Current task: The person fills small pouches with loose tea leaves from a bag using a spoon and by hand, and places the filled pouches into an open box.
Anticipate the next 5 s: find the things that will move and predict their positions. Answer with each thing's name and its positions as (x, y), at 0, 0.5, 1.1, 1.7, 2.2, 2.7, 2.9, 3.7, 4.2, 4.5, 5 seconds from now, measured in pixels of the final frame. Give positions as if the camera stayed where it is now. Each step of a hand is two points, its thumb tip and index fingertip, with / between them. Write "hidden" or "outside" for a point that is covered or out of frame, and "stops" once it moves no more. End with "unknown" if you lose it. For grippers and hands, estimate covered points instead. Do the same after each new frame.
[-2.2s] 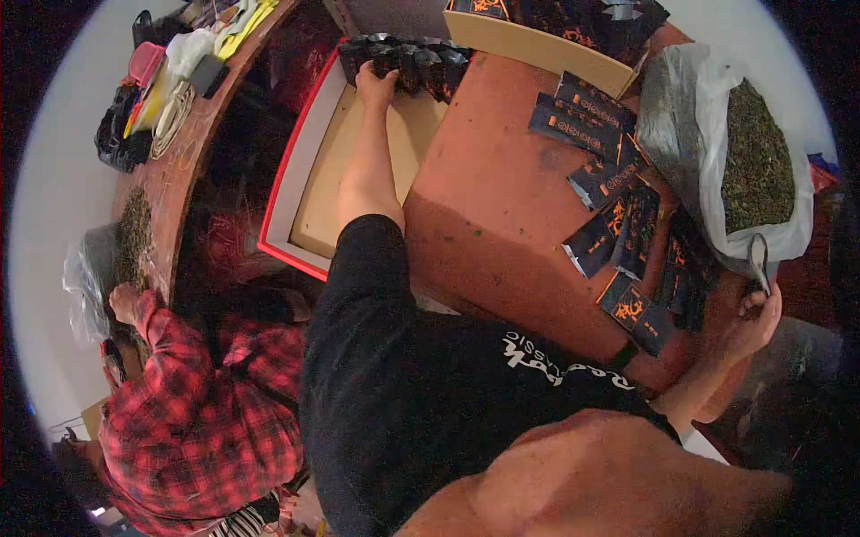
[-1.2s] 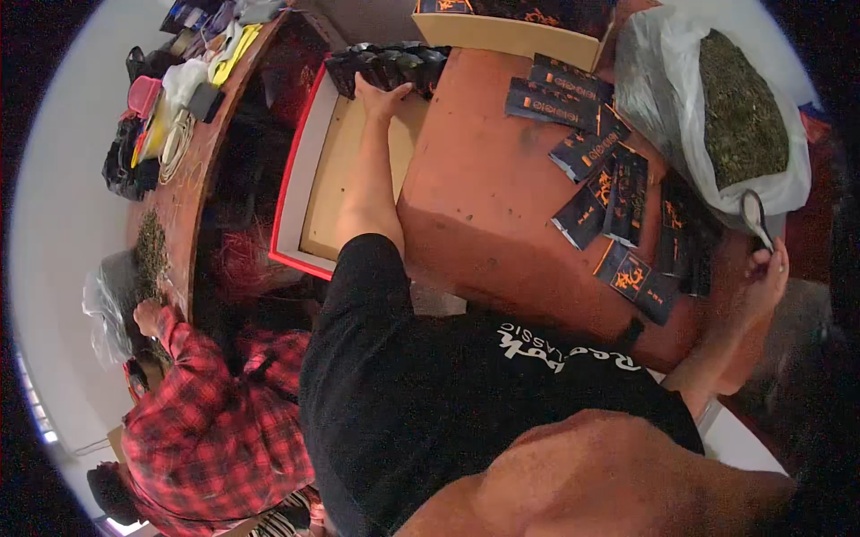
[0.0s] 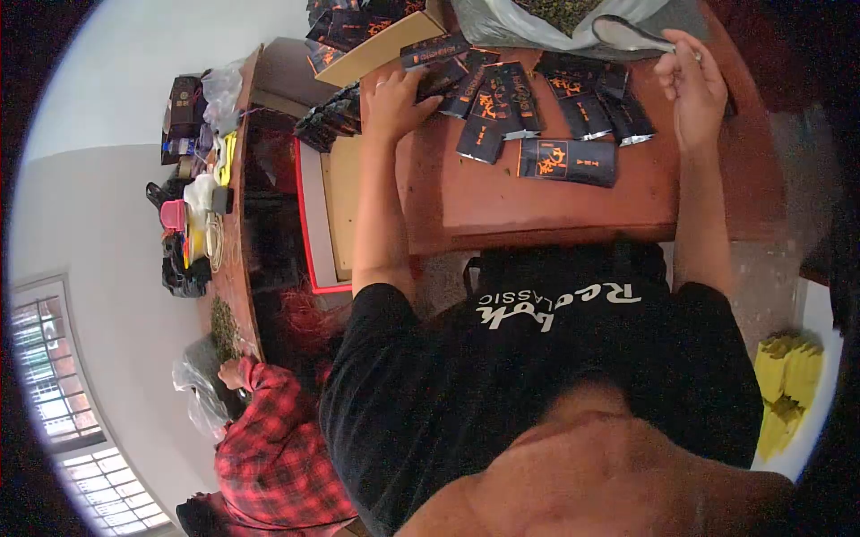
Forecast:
metal spoon: (634, 38) (632, 46) (625, 49) (608, 49) (597, 75) (606, 73) (602, 75) (602, 77) (602, 56) (615, 5) outside
black and orange tea pouch: (438, 81) (410, 133) (416, 144) (506, 72) (533, 82) (541, 79) (539, 81) (536, 88) (529, 73) (522, 48) (512, 19)
left hand: (436, 100)/(422, 68) (413, 130)/(384, 116) (400, 145)/(407, 119) (508, 99)/(488, 56) (545, 105)/(532, 58) (540, 105)/(524, 64) (534, 104)/(521, 65) (551, 105)/(535, 67) (541, 95)/(521, 61) (533, 67)/(506, 38) (524, 36)/(494, 14)
right hand: (684, 47)/(667, 32) (684, 47)/(664, 41) (672, 48)/(654, 44) (662, 59)/(640, 45) (630, 71)/(610, 66) (631, 77)/(611, 66) (620, 82)/(608, 72) (633, 76)/(613, 71) (647, 52)/(625, 45) outside outside

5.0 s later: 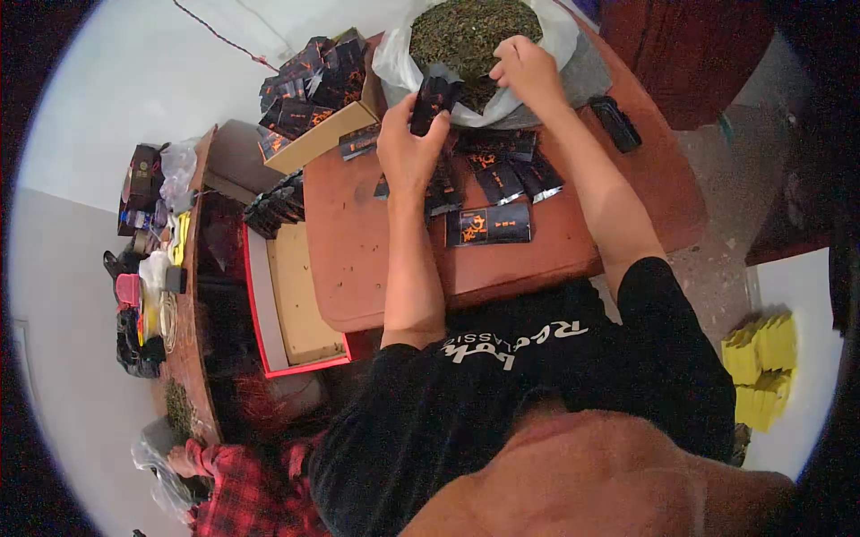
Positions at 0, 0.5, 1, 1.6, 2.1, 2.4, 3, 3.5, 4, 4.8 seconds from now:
metal spoon: (494, 67) (493, 49) (455, 73) (493, 71) (487, 70) (486, 58) (490, 67) (493, 75) (476, 85) (480, 63)
right hand: (502, 48)/(498, 54) (515, 25)/(503, 34) (461, 75)/(455, 68) (487, 54)/(497, 66) (506, 45)/(499, 54) (507, 32)/(499, 46) (453, 95)/(448, 83) (485, 56)/(497, 73) (476, 57)/(477, 68) (499, 30)/(494, 46)

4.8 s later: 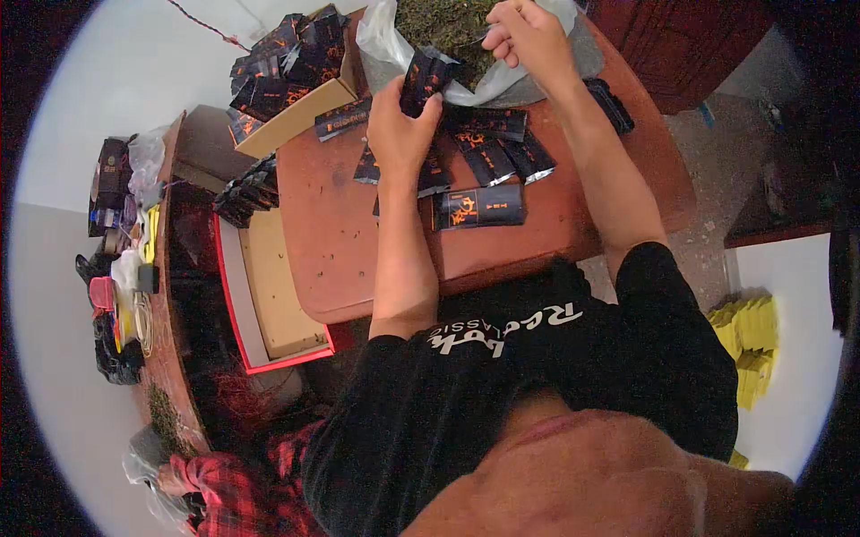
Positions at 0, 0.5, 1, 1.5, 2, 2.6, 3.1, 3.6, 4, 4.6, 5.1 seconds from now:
metal spoon: (478, 38) (452, 58) (435, 57) (492, 47) (480, 65) (470, 51) (438, 60) (485, 41) (554, 75) stops
black and orange tea pouch: (425, 82) (427, 85) (424, 84) (426, 83) (426, 83) (426, 86) (423, 84) (402, 77) (263, 195) (236, 230) (231, 211)
left hand: (439, 97)/(404, 80) (439, 99)/(405, 77) (438, 99)/(408, 79) (434, 98)/(405, 78) (437, 99)/(407, 80) (438, 101)/(407, 78) (437, 102)/(402, 77) (419, 93)/(379, 74) (284, 203)/(253, 195) (247, 230)/(234, 236) (244, 209)/(228, 217)
right hand: (502, 5)/(495, 22) (454, 39)/(453, 42) (451, 65)/(441, 54) (504, 14)/(512, 26) (484, 30)/(483, 39) (491, 10)/(486, 25) (450, 68)/(436, 54) (531, 42)/(516, 35) (594, 75)/(584, 66) (601, 71)/(591, 63) (589, 70)/(580, 63)

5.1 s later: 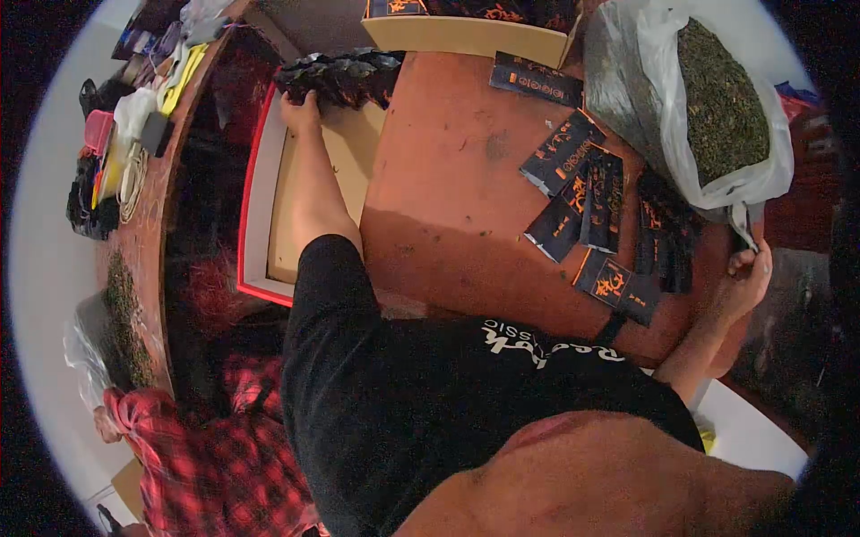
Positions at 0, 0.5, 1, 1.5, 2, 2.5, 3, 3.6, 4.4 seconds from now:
metal spoon: (742, 226) (744, 229) (752, 238) (746, 244) (751, 262) (743, 252) (729, 241) (732, 231) (724, 240)
black and orange tea pouch: (536, 81) (536, 81) (536, 81) (560, 82) (537, 98) (531, 93) (652, 146) (689, 191) (670, 192)
left hand: (314, 90)/(289, 90) (314, 101)/(298, 99) (396, 97)/(388, 77) (559, 98)/(558, 66) (532, 115)/(531, 82) (538, 104)/(528, 58) (644, 161)/(662, 103) (686, 229)/(683, 127) (652, 215)/(685, 172)
right hand: (764, 253)/(759, 234) (767, 257)/(759, 236) (768, 272)/(767, 255) (761, 270)/(759, 252) (767, 281)/(761, 266) (759, 276)/(752, 261) (759, 252)/(747, 229) (747, 235)/(733, 218) (736, 255)/(725, 236)

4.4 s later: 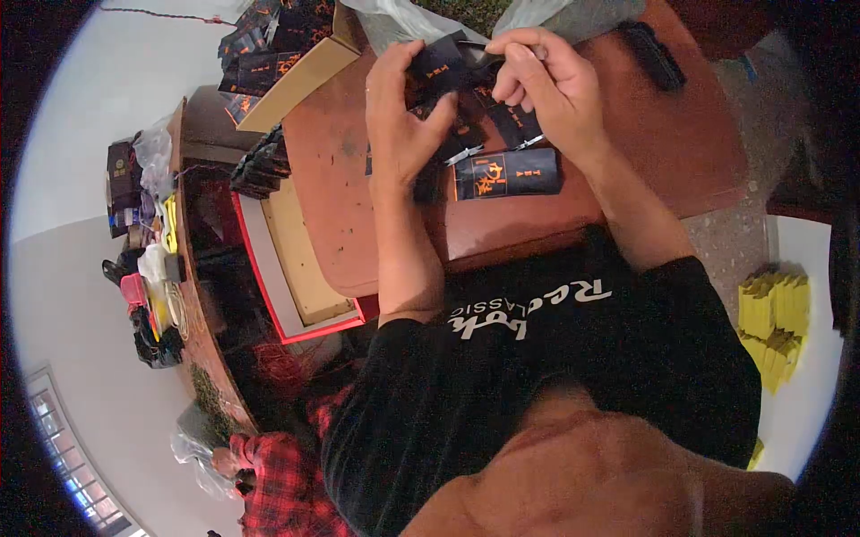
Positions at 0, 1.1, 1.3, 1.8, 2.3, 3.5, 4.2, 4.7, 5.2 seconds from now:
metal spoon: (484, 54) (472, 89) (472, 89) (474, 72) (488, 69) (526, 7) outside outside outside
black and orange tea pouch: (438, 70) (442, 85) (442, 85) (436, 83) (451, 84) (424, 64) (418, 33) (427, 35) (424, 44)
left hand: (449, 99)/(420, 47) (473, 105)/(422, 54) (475, 104)/(425, 53) (440, 101)/(417, 56) (465, 101)/(440, 59) (439, 83)/(398, 58) (434, 48)/(389, 26) (445, 54)/(400, 32) (447, 60)/(406, 34)
right hand: (513, 51)/(490, 49) (471, 132)/(467, 117) (472, 134)/(464, 116) (494, 91)/(485, 75) (526, 46)/(495, 48) outside outside outside outside

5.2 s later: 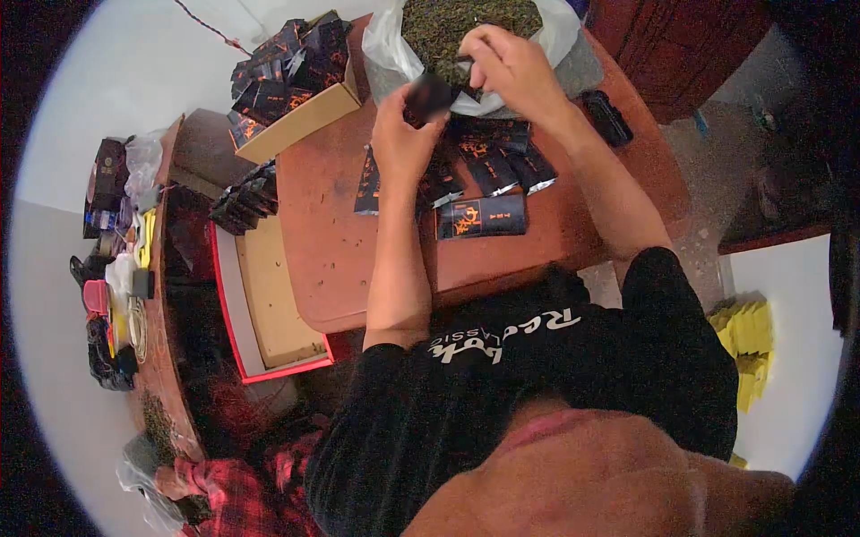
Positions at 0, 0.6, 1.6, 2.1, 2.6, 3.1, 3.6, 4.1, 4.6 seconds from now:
metal spoon: (461, 59) (500, 63) (499, 58) (485, 60) (456, 73) (486, 77) (481, 68) (485, 58) (450, 81)
right hand: (470, 47)/(465, 51) (495, 35)/(503, 45) (518, 36)/(507, 41) (502, 34)/(491, 43) (460, 62)/(458, 60) (481, 50)/(486, 66) (498, 46)/(490, 53) (510, 36)/(499, 43) (456, 75)/(455, 72)

